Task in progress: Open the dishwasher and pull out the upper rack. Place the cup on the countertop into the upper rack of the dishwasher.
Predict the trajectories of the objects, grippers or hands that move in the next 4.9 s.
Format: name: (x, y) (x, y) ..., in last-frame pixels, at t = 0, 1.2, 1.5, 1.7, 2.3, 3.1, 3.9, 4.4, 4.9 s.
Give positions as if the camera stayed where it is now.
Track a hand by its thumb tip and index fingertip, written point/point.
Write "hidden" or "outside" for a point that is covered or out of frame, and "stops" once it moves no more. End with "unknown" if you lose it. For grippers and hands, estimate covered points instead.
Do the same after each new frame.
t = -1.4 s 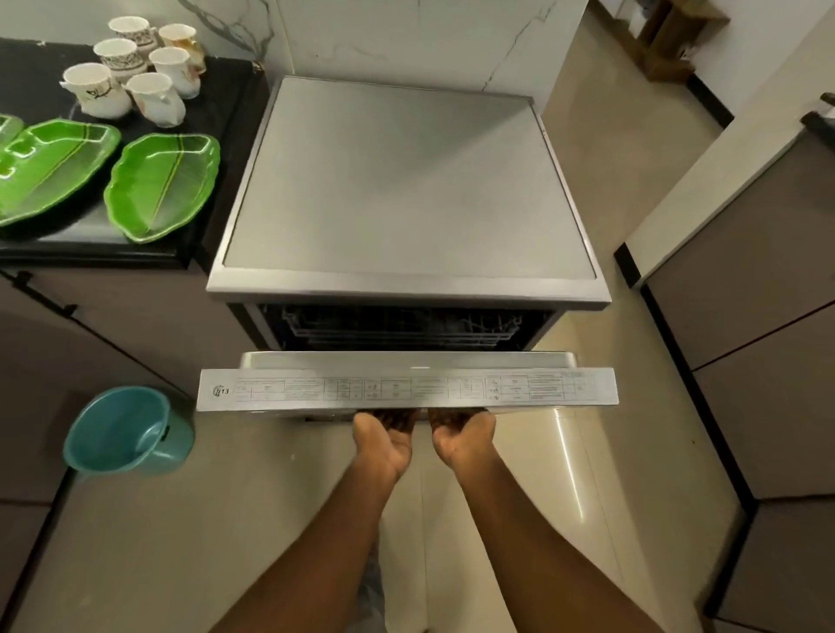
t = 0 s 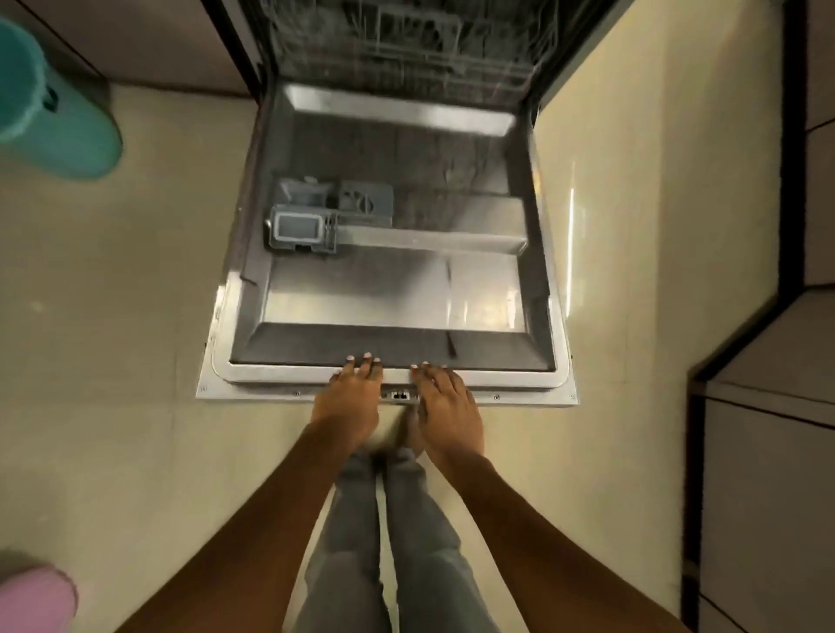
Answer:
upper wire dishwasher rack: outside outside outside outside outside outside (429, 32) (435, 38) outside
left hand: (368, 394)/(375, 351) (392, 318)/(395, 284) (413, 184)/(419, 130) (420, 37)/outside outside outside (345, 229)/(358, 231) (329, 234)/(322, 207) unknown
right hand: (419, 402)/(418, 361) (444, 320)/(435, 299) (486, 188)/(480, 160) (511, 27)/outside outside (496, 7)/outside (475, 254)/(464, 244) (452, 225)/(460, 204) unknown

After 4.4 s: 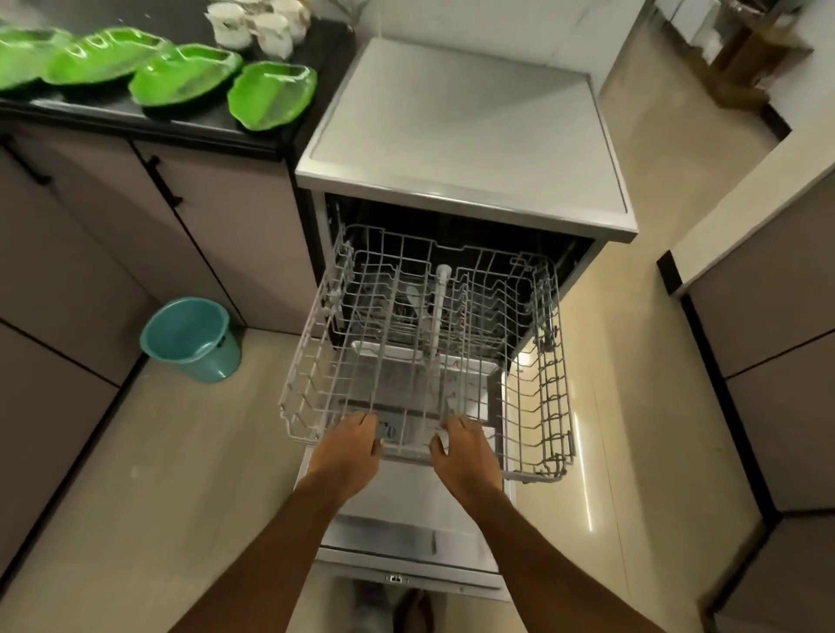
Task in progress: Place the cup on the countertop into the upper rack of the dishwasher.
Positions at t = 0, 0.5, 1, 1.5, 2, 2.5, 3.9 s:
upper wire dishwasher rack: (433, 352) (417, 317) stops
white cup with dark and gold motif: (228, 25) (228, 25) (228, 25) (228, 25) (228, 25) (232, 15) (346, 237)
white cup with pink motif: (273, 34) (273, 34) (273, 34) (273, 34) (273, 34) (275, 28) (369, 279)
left hand: (381, 435)/(378, 423) (258, 296)/(252, 268) (67, 112)/(70, 82) (100, 37)/(97, 16) outside (237, 24)/(226, 1) (337, 254)/(364, 226)
right hand: (432, 435)/(437, 426) (341, 297)/(349, 290) (184, 121)/(204, 112) (205, 43)/(220, 35) outside (250, 28)/(281, 21) (345, 274)/(389, 277)

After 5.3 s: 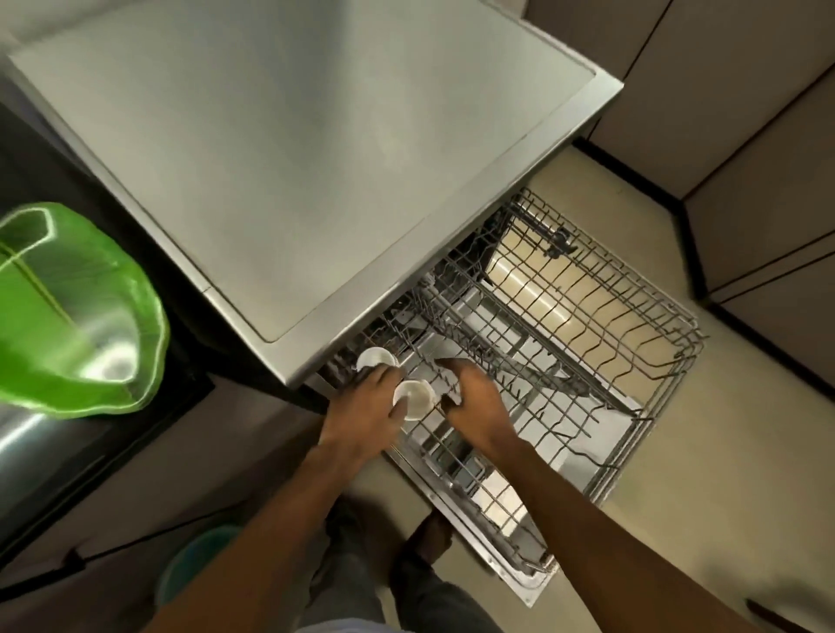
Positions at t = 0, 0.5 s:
white cup with dark and gold motif: (377, 365) (347, 403)
left hand: (407, 399)/(406, 375) (343, 352)/(326, 332)
right hand: (446, 403)/(440, 359) (425, 293)/(419, 260)

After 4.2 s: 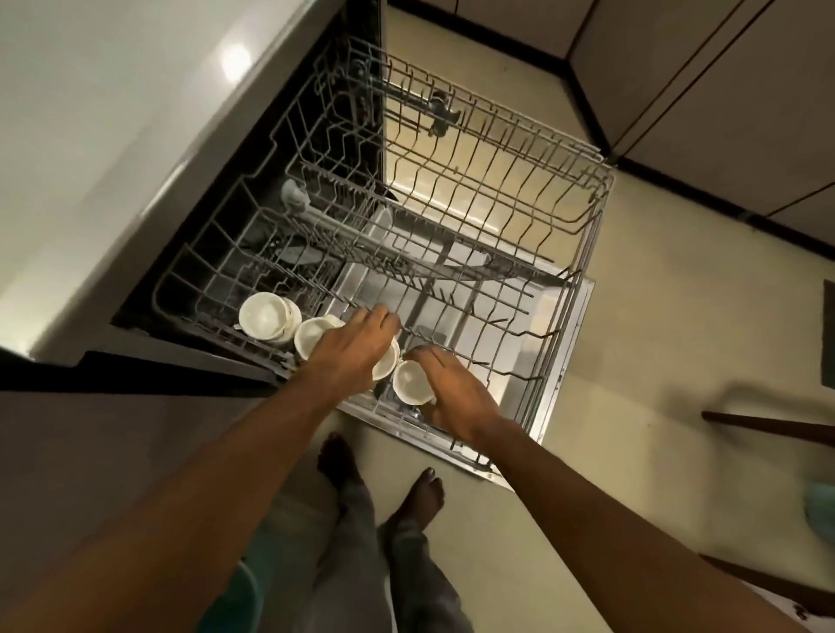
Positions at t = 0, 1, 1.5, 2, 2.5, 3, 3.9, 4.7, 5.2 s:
white cup with patterned band: outside outside outside outside outside outside outside (431, 105) (480, 182)
yellow and white cup: outside outside outside outside outside outside outside (554, 120) (534, 215)
left hand: (366, 370)/(391, 329) (309, 348)/(301, 312) outside unknown
right hand: (414, 410)/(406, 356) (400, 300)/(373, 266) outside unknown

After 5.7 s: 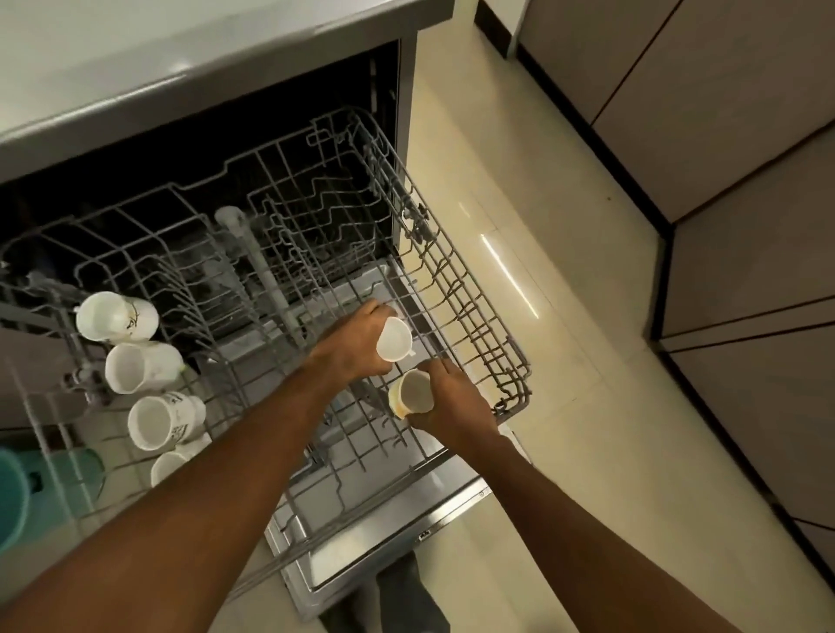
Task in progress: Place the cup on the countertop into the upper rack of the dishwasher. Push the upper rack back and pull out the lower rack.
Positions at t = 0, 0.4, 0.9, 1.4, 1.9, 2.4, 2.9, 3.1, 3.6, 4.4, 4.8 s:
upper wire dishwasher rack: (280, 326) (280, 326) (280, 326) (289, 345) (282, 336) (252, 285) (227, 231) (223, 216) (209, 195) (194, 190) (194, 190)
lower wire dishwasher rack: hidden hidden (271, 278) (271, 278) (271, 278) (271, 278) (271, 278) (271, 278) (271, 278) (271, 278) (259, 266)
white cup with patterned band: (393, 339) (386, 344) (385, 363) (385, 363) (385, 363) (385, 363) (385, 363) (385, 363) (385, 363) (385, 363) hidden
yellow and white cup: (412, 393) (416, 387) (297, 181) stops
left hand: (389, 367)/(394, 315) (390, 370)/(368, 319) (362, 510)/(333, 485) (333, 565)/(353, 593) (288, 555)/(308, 551) (245, 486)/(262, 503) (181, 369)/(229, 370) (170, 330)/(211, 325) (146, 239)/(184, 244) (288, 309)/(267, 300) (267, 320)/(241, 297)
right hand: (406, 418)/(418, 366) (403, 424)/(419, 368) (397, 509)/(403, 474) (429, 511)/(433, 519) (414, 481)/(416, 473) (392, 431)/(389, 412) (352, 342)/(350, 329) (341, 315)/(333, 300) (290, 236)/(280, 217) (315, 277)/(299, 248) (320, 288)/(310, 262)

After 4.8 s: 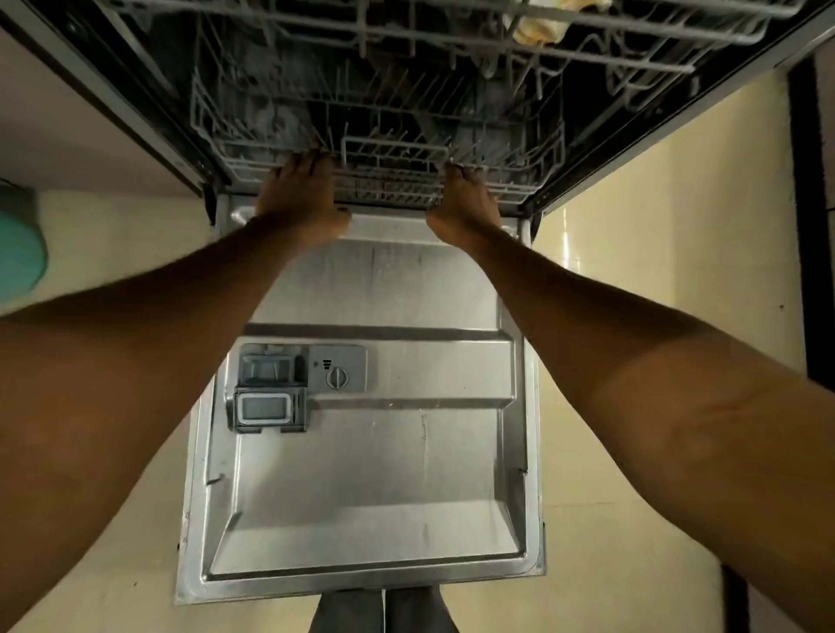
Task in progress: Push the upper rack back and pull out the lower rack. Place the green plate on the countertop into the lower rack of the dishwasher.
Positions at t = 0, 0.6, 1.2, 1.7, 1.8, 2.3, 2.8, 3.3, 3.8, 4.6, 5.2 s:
lower wire dishwasher rack: (378, 124) (374, 136) (372, 191) (372, 277) (371, 292) (367, 362) (368, 369) (370, 327) (367, 338) (361, 332) (361, 332)
left hand: (343, 210)/(326, 154) (332, 251)/(323, 209) (329, 340)/(320, 294) (323, 443)/(314, 397) (321, 461)/(312, 418) (316, 579)/(308, 522) (287, 572)/(310, 529) (288, 499)/(311, 476) (295, 534)/(305, 495) unknown
right hand: (440, 210)/(446, 165) (452, 255)/(445, 208) (452, 342)/(445, 298) (458, 443)/(443, 394) (456, 464)/(444, 412) (453, 563)/(438, 498) (457, 573)/(435, 522) (463, 512)/(436, 482) (457, 510)/(446, 487) unknown

